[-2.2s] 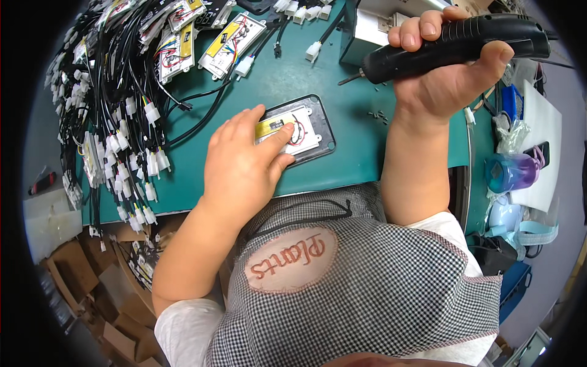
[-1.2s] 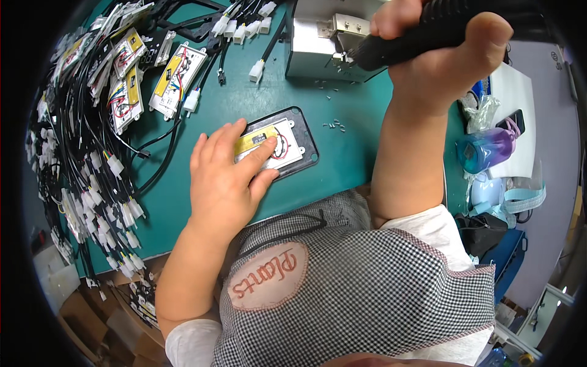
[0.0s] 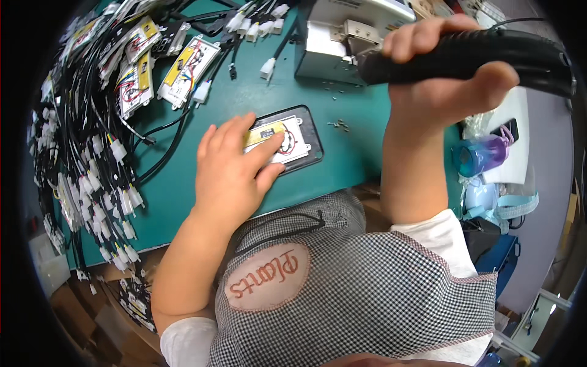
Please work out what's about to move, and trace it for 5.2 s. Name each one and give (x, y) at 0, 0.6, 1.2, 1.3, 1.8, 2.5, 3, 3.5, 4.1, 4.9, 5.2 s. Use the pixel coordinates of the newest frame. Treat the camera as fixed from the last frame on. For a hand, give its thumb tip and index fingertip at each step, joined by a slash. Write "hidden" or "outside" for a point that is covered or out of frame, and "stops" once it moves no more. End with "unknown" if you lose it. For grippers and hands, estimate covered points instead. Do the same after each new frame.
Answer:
black electric screwdriver: (463, 57) (435, 87) (407, 120) (409, 105) (461, 35) (293, 143) (255, 170) (276, 112) (276, 111) (310, 117) (385, 88)
white and yellow wired display module: (273, 143) (274, 143) (273, 143) (274, 142) (274, 144) (251, 144) (242, 154) (248, 144) (248, 144) (267, 149) (130, 202)
black plastic bezel frame: (274, 144) (276, 143) (274, 143) (274, 143) (276, 145) (250, 143) (235, 167) (245, 143) (245, 143) (268, 146) (132, 200)
left hand: (273, 168)/(277, 136) (273, 169)/(277, 137) (274, 167)/(278, 136) (274, 167)/(278, 137) (272, 167)/(277, 136) (235, 178)/(230, 138) (241, 175)/(233, 133) (237, 176)/(231, 136) (238, 176)/(231, 135) (251, 174)/(240, 128) (137, 249)/(99, 221)
right hand: (506, 99)/(426, 19) (498, 146)/(408, 58) (401, 203)/(331, 97) (410, 164)/(338, 81) (531, 59)/(463, 6) (394, 228)/(242, 108) (240, 228)/(205, 141) (379, 143)/(244, 89) (368, 137)/(242, 90) (421, 161)/(276, 68) (523, 134)/(384, 7)

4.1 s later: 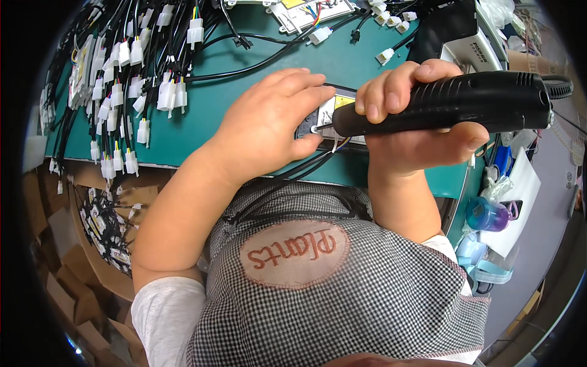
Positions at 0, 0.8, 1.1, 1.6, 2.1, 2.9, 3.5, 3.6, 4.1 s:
black electric screwdriver: (442, 106) (475, 130) (507, 140) (483, 104) (490, 112) (506, 114) (504, 124) (500, 125) (498, 124)
white and yellow wired display module: (338, 107) (351, 122) (182, 96) hidden hidden hidden hidden hidden hidden
black plastic bezel frame: (335, 106) (353, 120) (187, 94) hidden hidden hidden hidden hidden hidden
black plastic bezel frame: hidden hidden hidden hidden hidden outside outside (321, 33) (317, 130)
left hand: (306, 133)/(327, 90) (320, 138)/(335, 89) (150, 162)/(120, 101) (71, 224)/(56, 212) outside outside outside (319, 2)/outside (342, 103)/(342, 91)
right hand: (492, 164)/(423, 69) (516, 194)/(474, 83) (555, 205)/(539, 105) (543, 146)/(501, 66) (519, 153)/(476, 83) (515, 146)/(466, 81) (529, 165)/(501, 98) (529, 163)/(506, 100) (531, 160)/(507, 99)

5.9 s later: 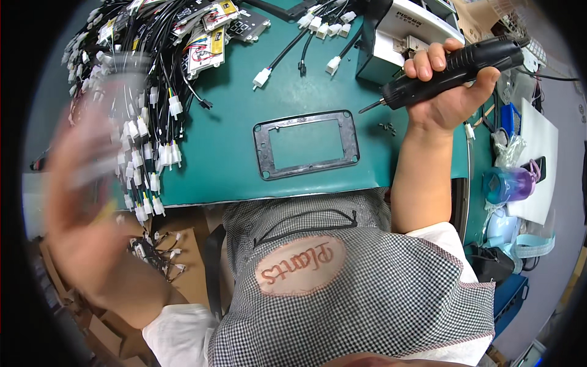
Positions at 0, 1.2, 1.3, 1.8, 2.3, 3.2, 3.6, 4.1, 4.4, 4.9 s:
black electric screwdriver: (451, 72) (512, 89) (511, 88) (472, 77) (428, 87) (504, 76) (477, 97) (441, 130) (439, 129) (507, 91)
white and yellow wired display module: (105, 128) (326, 137) stops
black plastic bezel frame: (305, 144) (334, 135) (333, 135) (333, 135) (328, 136) (335, 135) (333, 136) (329, 136) (325, 138) (334, 135)
left hand: (129, 221)/(102, 136) (306, 161)/(325, 134) (305, 161)/(325, 134) (302, 162)/(325, 134) (305, 159)/(328, 132) (303, 160)/(324, 133) (305, 162)/(326, 134) (305, 157)/(329, 131) (310, 158)/(329, 134) (302, 160)/(324, 132)
right hand: (507, 87)/(456, 48) (565, 131)/(527, 64) (564, 126)/(526, 64) (555, 101)/(481, 36) (484, 146)/(411, 57) (569, 109)/(519, 52) (537, 145)/(481, 66) (490, 207)/(422, 96) (472, 206)/(408, 102) (568, 153)/(527, 56)

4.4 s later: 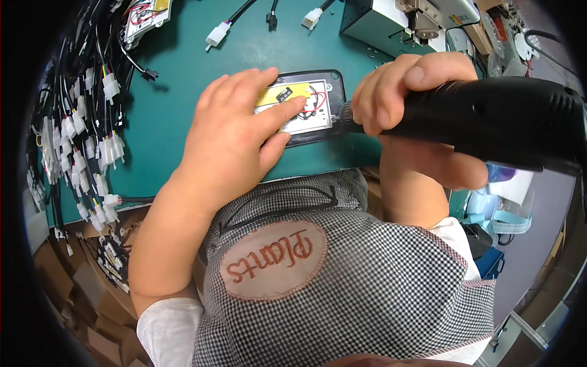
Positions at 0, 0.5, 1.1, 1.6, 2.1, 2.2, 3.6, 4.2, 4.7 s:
black electric screwdriver: (463, 115) (531, 82) (530, 74) (497, 63) (422, 103) (386, 116) (520, 146) (507, 85) (479, 41)
white and yellow wired display module: (292, 108) (281, 110) (284, 108) (284, 106) (289, 105) (282, 103) (294, 102) (222, 84) (105, 297)
black plastic bezel frame: (293, 109) (284, 112) (287, 109) (286, 108) (289, 105) (282, 105) (292, 103) (223, 83) (105, 297)
left hand: (273, 132)/(298, 102) (263, 135)/(290, 100) (266, 133)/(292, 100) (265, 133)/(289, 101) (237, 143)/(250, 96) (243, 142)/(251, 97) (268, 148)/(255, 73) (207, 157)/(157, 84) (100, 309)/(89, 313)

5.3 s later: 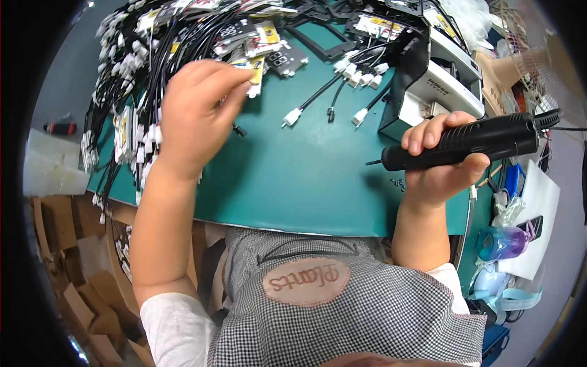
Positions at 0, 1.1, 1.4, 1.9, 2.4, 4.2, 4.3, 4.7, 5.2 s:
black electric screwdriver: (460, 143) (472, 147) (466, 147) (471, 149) (481, 157) (473, 144) (478, 147) (475, 143) (468, 148)
black plastic bezel frame: (320, 39) (310, 164) (314, 179) (307, 165) (308, 175) (323, 192) (323, 192) (329, 188) (329, 187)
white and yellow wired display module: hidden hidden hidden hidden hidden hidden (98, 116) (326, 185) (325, 186)
left hand: (242, 86)/(248, 71) (268, 183)/(272, 175) (259, 199)/(253, 185) (272, 195)/(281, 182) (306, 149)/(314, 135) unknown
right hand: (493, 172)/(449, 115) (521, 180)/(484, 122) (521, 177)/(483, 123) (520, 178)/(481, 123) (527, 192)/(497, 129) (517, 172)/(482, 120) (521, 171)/(489, 124) (519, 170)/(482, 121) (532, 172)/(486, 115)

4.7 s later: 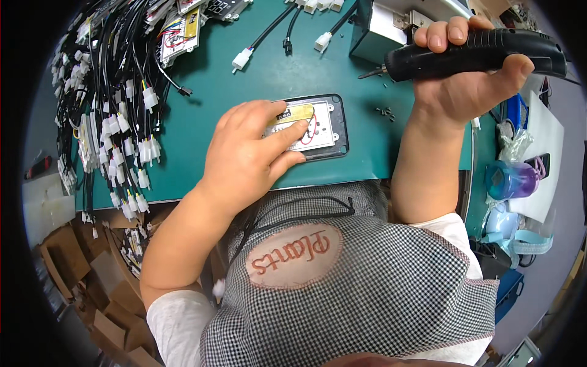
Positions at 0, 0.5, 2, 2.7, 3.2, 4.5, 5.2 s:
black electric screwdriver: (474, 53) (468, 55) (453, 70) (523, 75) (497, 73) (430, 140) (526, 59)
black plastic bezel frame: (296, 129) (298, 128) (312, 120) (310, 120) (311, 122) (293, 123) (301, 122)
white and yellow wired display module: (296, 128) (296, 129) (308, 121) (307, 121) (308, 122) (298, 123) (301, 124)
left hand: (293, 157)/(304, 126) (288, 157)/(296, 128) (288, 145)/(309, 118) (285, 146)/(306, 118) (286, 146)/(307, 118) (270, 150)/(284, 115) (258, 154)/(264, 120)
right hand: (533, 90)/(478, 26) (556, 88)/(482, 14) (499, 164)/(426, 41) (577, 156)/(535, 47) (563, 145)/(496, 34) (461, 240)/(403, 99) (570, 123)/(524, 35)

